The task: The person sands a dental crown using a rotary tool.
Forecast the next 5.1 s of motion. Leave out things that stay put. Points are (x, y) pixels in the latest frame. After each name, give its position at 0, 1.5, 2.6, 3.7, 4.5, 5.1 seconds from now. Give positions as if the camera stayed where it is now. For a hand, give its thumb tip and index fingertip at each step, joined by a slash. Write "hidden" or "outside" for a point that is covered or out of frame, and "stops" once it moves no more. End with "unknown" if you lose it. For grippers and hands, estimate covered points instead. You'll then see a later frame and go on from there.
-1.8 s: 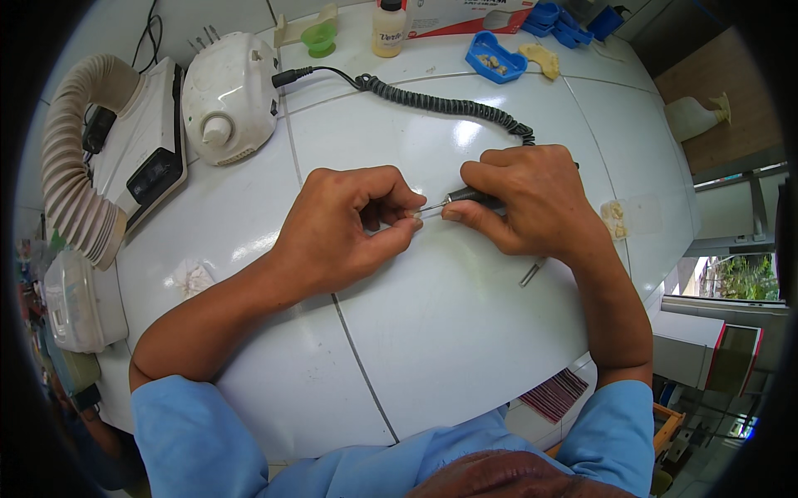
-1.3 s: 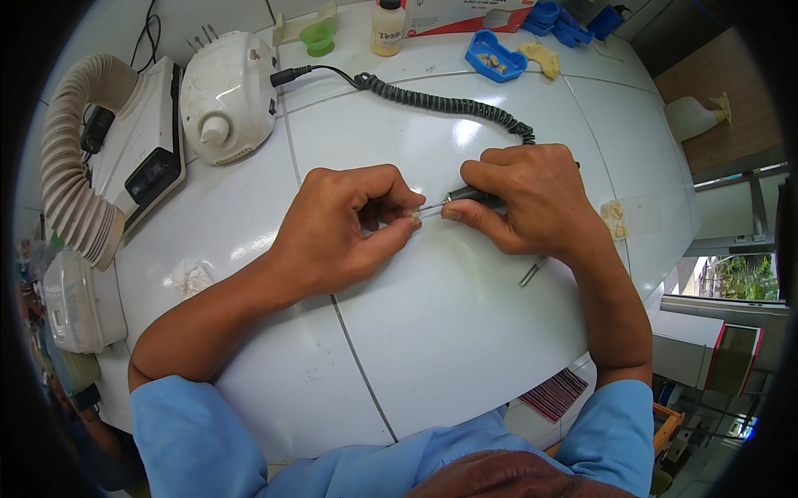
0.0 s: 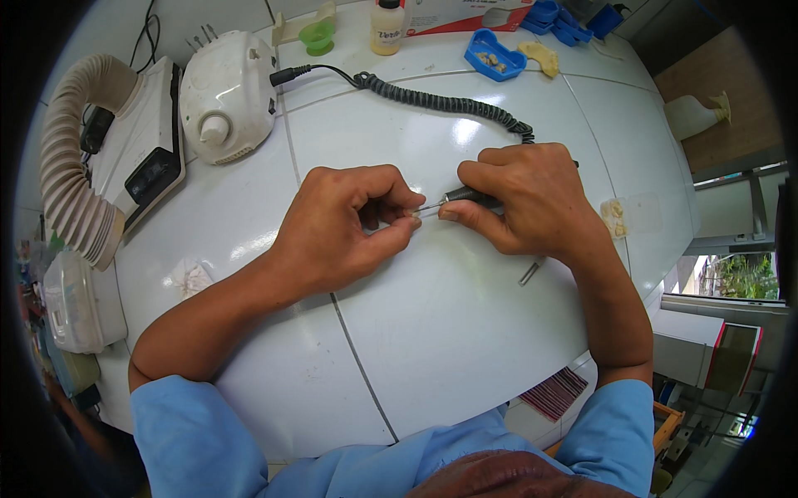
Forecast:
black rotary tool handpiece: (478, 194) (479, 196) (481, 197) (535, 112) (536, 144) (608, 101)
small ivory dental crown: (414, 213) (416, 215) (416, 219) (426, 234) (453, 278) (424, 221)
left hand: (409, 224)/(408, 210) (410, 226)/(410, 209) (405, 228)/(413, 210) (427, 250)/(418, 228) (439, 284)/(451, 270) (418, 233)/(425, 212)
right hand: (442, 214)/(487, 197) (444, 214)/(488, 195) (445, 219)/(489, 196) (522, 112)/(532, 139) (501, 151)/(519, 139) (594, 78)/(611, 60)

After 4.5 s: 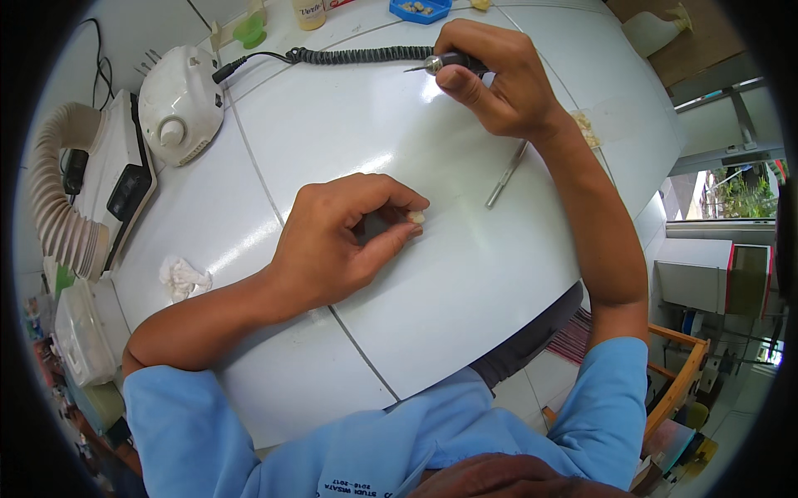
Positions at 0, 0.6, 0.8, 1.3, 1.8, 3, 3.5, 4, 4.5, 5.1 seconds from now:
black rotary tool handpiece: (464, 63) (541, 15) (511, 4) (399, 100) (423, 127) (443, 142) stops
small ivory dental crown: (416, 217) (378, 168) (371, 162) (339, 156) (352, 163) (375, 176) stops
left hand: (404, 226)/(413, 208) (375, 181)/(377, 160) (365, 176)/(369, 153) (340, 163)/(334, 152) (347, 174)/(339, 157) (370, 187)/(375, 165) stops
right hand: (423, 75)/(450, 67) outside (492, 8)/outside (390, 133)/(394, 105) (403, 153)/(444, 120) (419, 169)/(459, 138) stops

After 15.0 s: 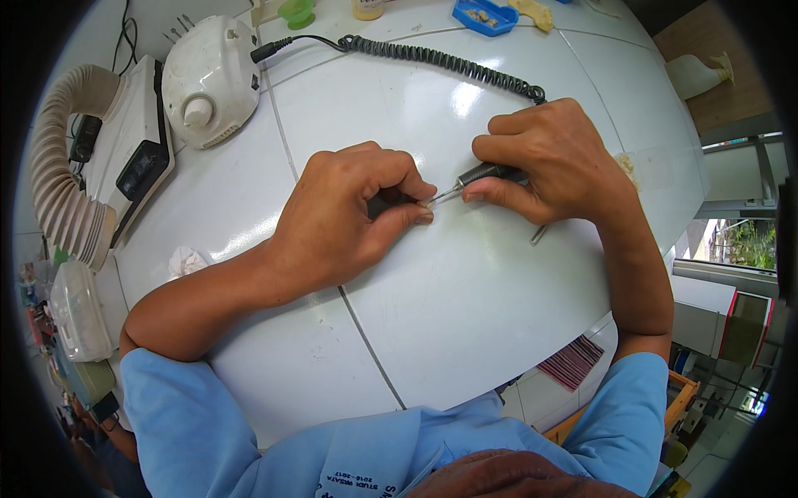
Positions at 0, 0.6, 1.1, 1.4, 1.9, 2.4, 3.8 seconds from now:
black rotary tool handpiece: (495, 171) (494, 170) (495, 170) (495, 171) (495, 172) (496, 171) (523, 143)
right hand: (466, 198)/(504, 165) (466, 199)/(502, 167) (466, 200)/(503, 168) (465, 201)/(505, 166) (464, 204)/(506, 169) (467, 202)/(502, 168) (490, 168)/(529, 149)

